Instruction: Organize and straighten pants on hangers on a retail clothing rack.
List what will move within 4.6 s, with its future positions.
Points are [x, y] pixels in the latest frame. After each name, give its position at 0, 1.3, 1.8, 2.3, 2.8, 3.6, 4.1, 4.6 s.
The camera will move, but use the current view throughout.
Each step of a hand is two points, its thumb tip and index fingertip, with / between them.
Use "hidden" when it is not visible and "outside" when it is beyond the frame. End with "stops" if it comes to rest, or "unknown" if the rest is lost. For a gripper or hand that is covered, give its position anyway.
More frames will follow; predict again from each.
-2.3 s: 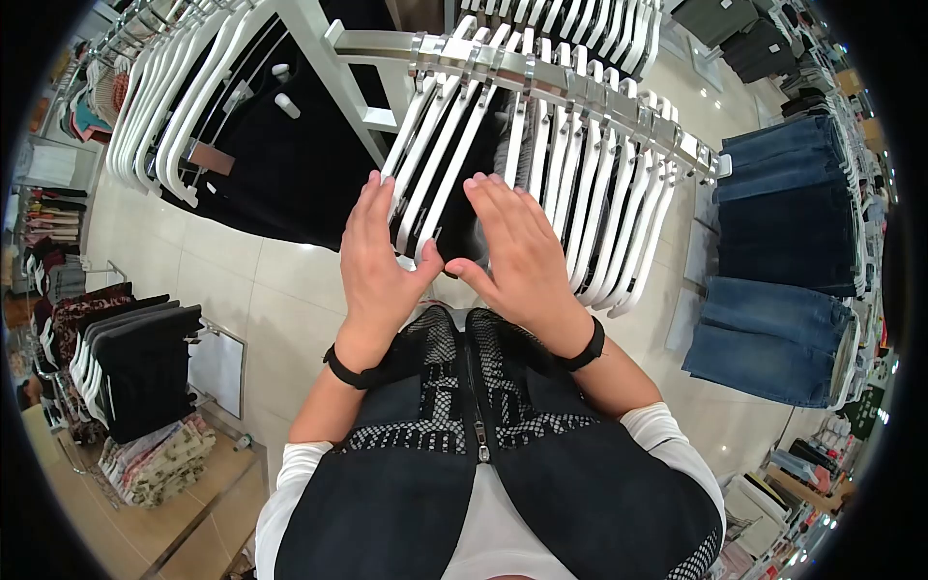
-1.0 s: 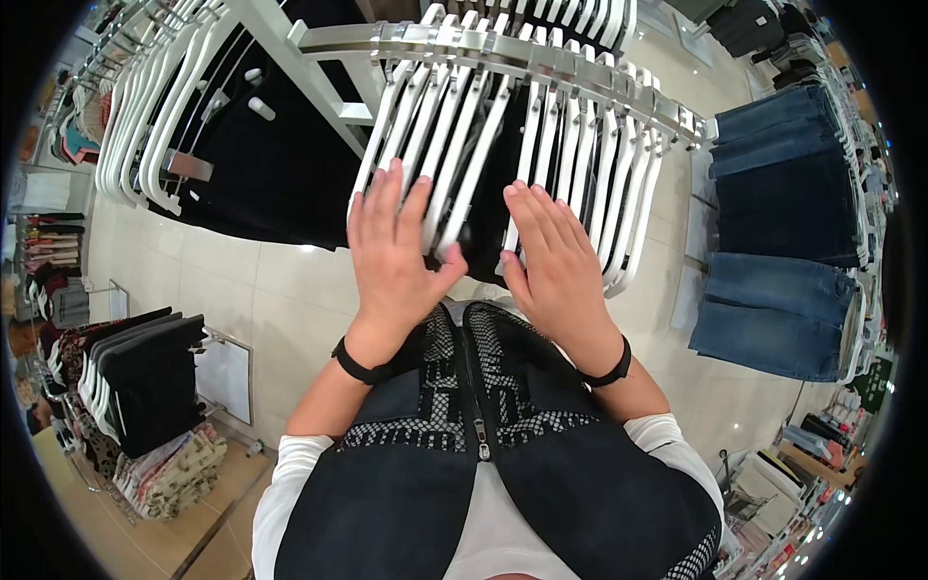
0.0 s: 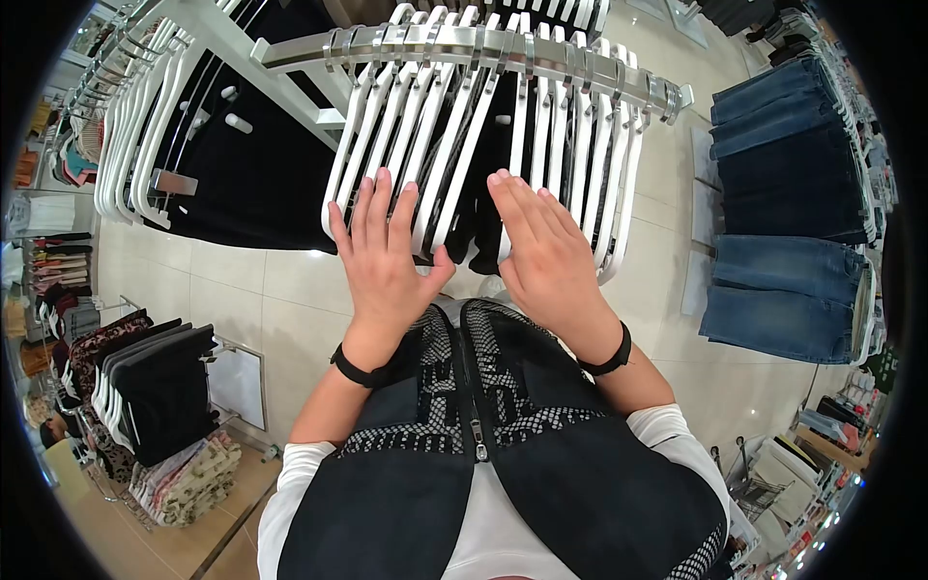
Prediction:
bunch of pants on white hangers: [486, 138] [492, 139] [494, 140] [495, 141] [504, 142] [507, 146] [516, 150] [505, 149]
left hand: [434, 246]/[408, 184] [470, 249]/[464, 177] [493, 251]/[491, 181] [543, 268]/[530, 186] [565, 284]/[565, 201] [581, 281]/[578, 195] [588, 277]/[567, 194] [562, 267]/[551, 202]
right hand: [519, 249]/[497, 178] [551, 245]/[543, 185] [553, 251]/[551, 184] [590, 249]/[598, 186] [607, 258]/[615, 196] [613, 261]/[631, 200] [620, 261]/[647, 207] [600, 260]/[627, 208]

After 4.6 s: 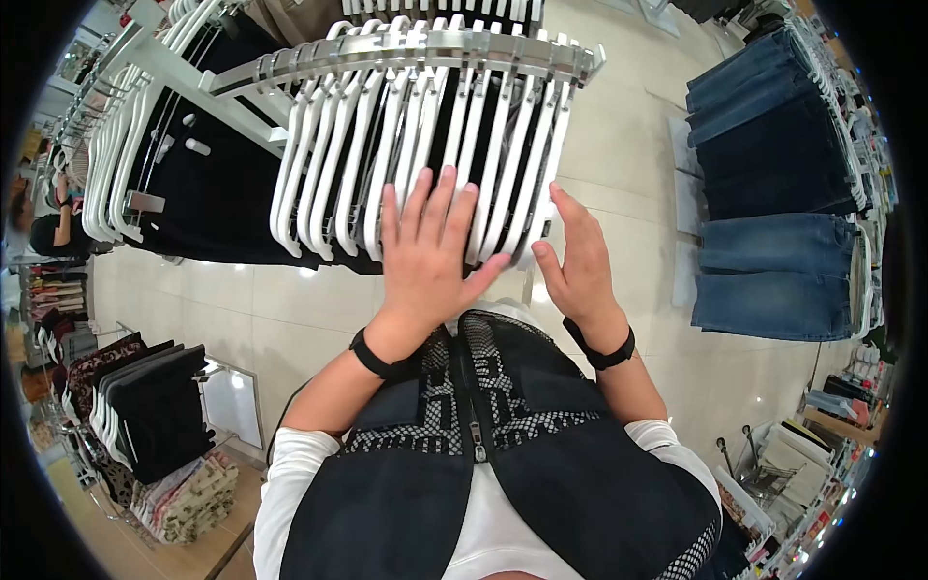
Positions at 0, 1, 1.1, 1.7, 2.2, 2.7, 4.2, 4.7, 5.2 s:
left hand: [494, 254]/[468, 186] [351, 216]/[345, 180] [352, 218]/[345, 180] [435, 241]/[378, 223] [461, 248]/[396, 238] [443, 253]/[364, 245] [508, 256]/[456, 267] [509, 238]/[459, 223] [494, 233]/[445, 217]
right hand: [535, 243]/[556, 185] [479, 226]/[482, 172] [479, 228]/[485, 173] [647, 233]/[635, 169] [618, 172]/[612, 126] [559, 42]/[545, 14] [515, 50]/[476, 38] [507, 38]/[468, 36] [511, 33]/[472, 33]

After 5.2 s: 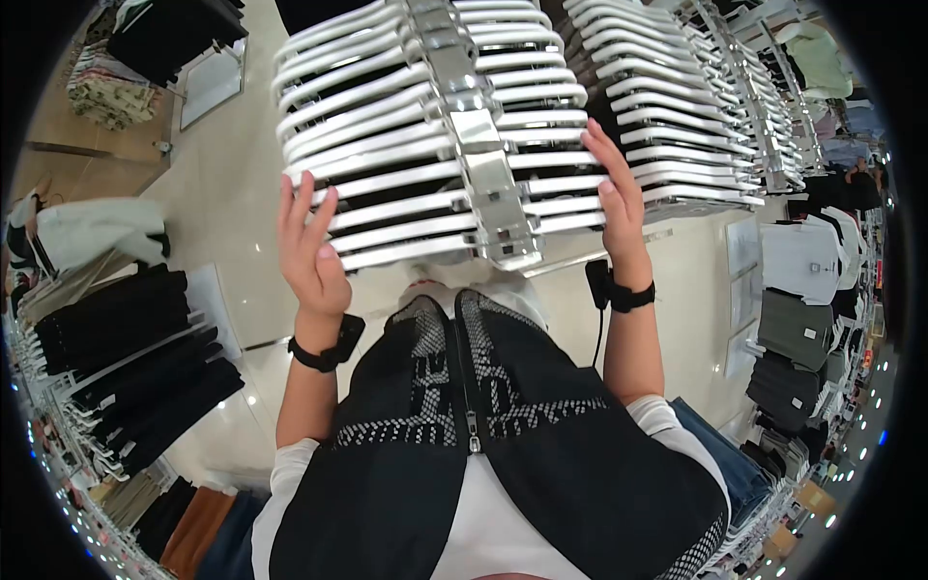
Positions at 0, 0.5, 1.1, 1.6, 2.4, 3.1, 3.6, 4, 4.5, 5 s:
bunch of pants on white hangers: [447, 133] [449, 156] [449, 159] [430, 128] [435, 126] [458, 120] stops
left hand: [322, 241]/[330, 188] [321, 251]/[303, 196] [328, 288]/[300, 234] [321, 279]/[301, 223] [329, 253]/[293, 193] [363, 346]/[336, 319] [652, 255]/[682, 238] [683, 186]/[685, 144] [684, 179]/[668, 140] [658, 167]/[634, 132]
right hand: [602, 180]/[584, 136] [595, 179]/[579, 138] [587, 170]/[570, 130] [592, 174]/[574, 121] [599, 188]/[591, 115] [651, 242]/[659, 201] [739, 258]/[748, 236] [773, 205]/[781, 185] [757, 181]/[757, 153] [755, 180]/[754, 141]

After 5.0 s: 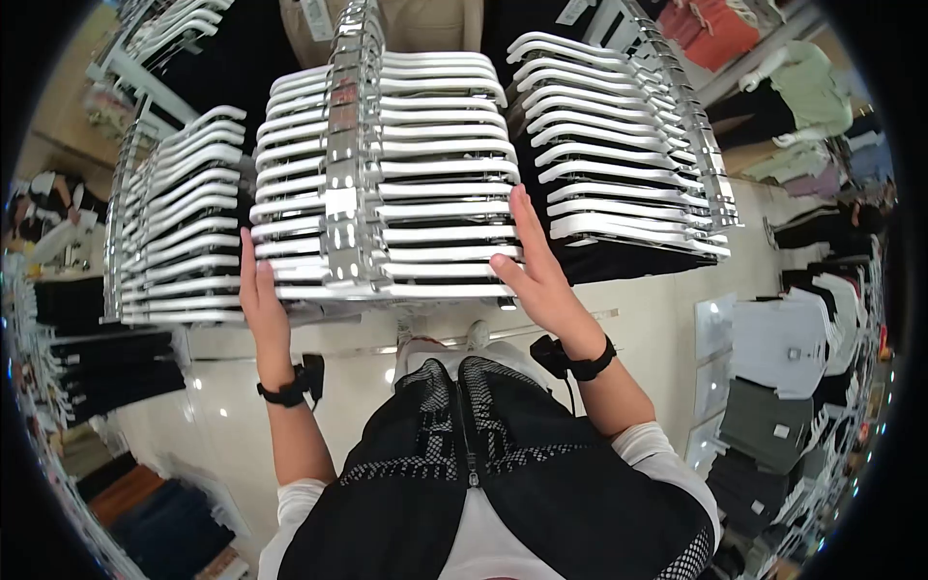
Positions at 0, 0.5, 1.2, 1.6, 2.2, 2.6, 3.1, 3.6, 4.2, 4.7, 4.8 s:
left hand: [262, 262]/[246, 229] [251, 266]/[242, 240] [257, 272]/[243, 240] [263, 275]/[244, 235] [261, 270]/[254, 244] [246, 269]/[243, 256] [249, 289]/[247, 269] [259, 296]/[244, 272] [258, 299]/[261, 282] stops
right hand: [492, 258]/[513, 190] [498, 259]/[504, 187] [501, 249]/[500, 186] [512, 237]/[527, 196] [503, 257]/[523, 207] [501, 250]/[517, 197] [500, 242]/[509, 189] [503, 235]/[508, 181] [533, 253]/[536, 220] [536, 282]/[552, 264] [536, 279]/[552, 262]

